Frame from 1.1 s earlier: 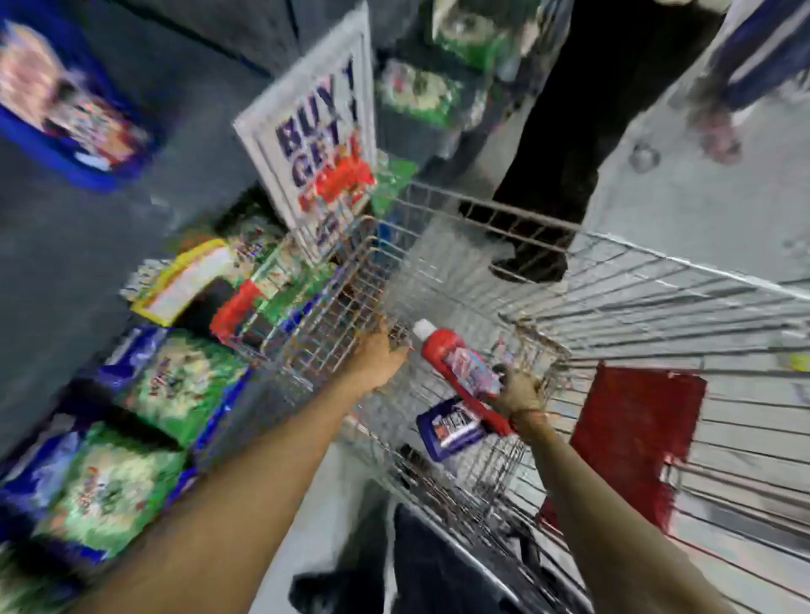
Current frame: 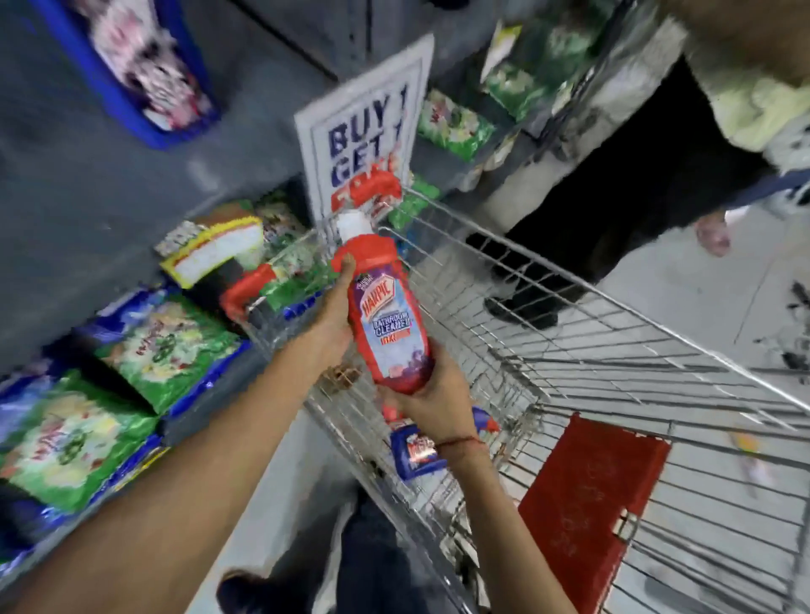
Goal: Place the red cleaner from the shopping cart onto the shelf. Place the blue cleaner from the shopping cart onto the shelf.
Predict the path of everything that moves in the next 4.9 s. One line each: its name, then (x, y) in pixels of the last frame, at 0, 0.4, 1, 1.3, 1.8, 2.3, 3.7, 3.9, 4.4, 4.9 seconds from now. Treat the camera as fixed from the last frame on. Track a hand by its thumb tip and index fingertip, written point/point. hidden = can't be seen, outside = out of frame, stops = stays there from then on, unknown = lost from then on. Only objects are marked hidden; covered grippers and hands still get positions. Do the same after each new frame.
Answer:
red Harpic cleaner bottle: (385, 310) (163, 284) outside hidden hidden hidden hidden hidden hidden hidden
blue Harpic cleaner bottle: (428, 447) (428, 447) hidden hidden hidden hidden (435, 427) (431, 408) (356, 273) outside
left hand: (360, 249)/(389, 280) outside/(105, 221) unknown
right hand: (371, 392)/(410, 347) (151, 458)/(190, 355) outside unknown

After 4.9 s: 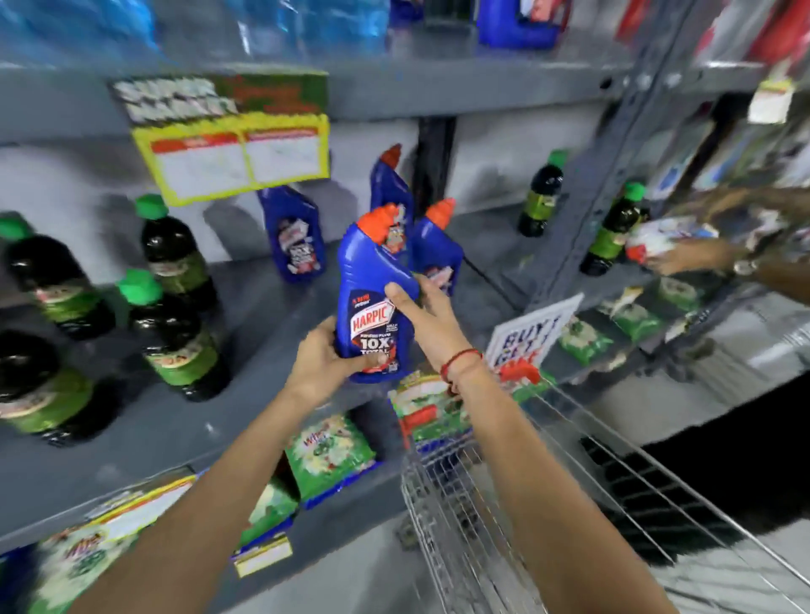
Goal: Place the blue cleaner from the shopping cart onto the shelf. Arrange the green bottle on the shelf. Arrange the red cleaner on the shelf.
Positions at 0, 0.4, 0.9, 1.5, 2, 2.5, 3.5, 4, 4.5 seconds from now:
blue Harpic cleaner bottle: (375, 301) (329, 287) (320, 289) (322, 292) (324, 291) (327, 298) (327, 298) (327, 298) hidden
blue Harpic cleaner bottle: (437, 251) (437, 251) (437, 251) (433, 269) (436, 269) (444, 271) (444, 271) hidden hidden
dark Sunny bottle with green cap: (44, 390) (44, 390) (44, 390) (44, 390) (44, 390) (44, 390) outside (31, 380) (31, 380)
dark Sunny bottle with green cap: (175, 339) (175, 339) (175, 339) (175, 339) (175, 339) (175, 339) (139, 348) (178, 337) (178, 337)
left hand: (389, 361)/(369, 328) (345, 337)/(320, 304) (340, 340)/(312, 314) (337, 351)/(315, 328) (339, 349)/(316, 328) (278, 391)/(263, 369) (24, 451)/outside outside outside
right hand: (384, 288)/(384, 278) (336, 278)/(341, 255) (347, 295)/(355, 279) (396, 311)/(453, 285) (397, 312)/(449, 287) (371, 353)/(395, 337) (126, 422)/(181, 361) outside outside

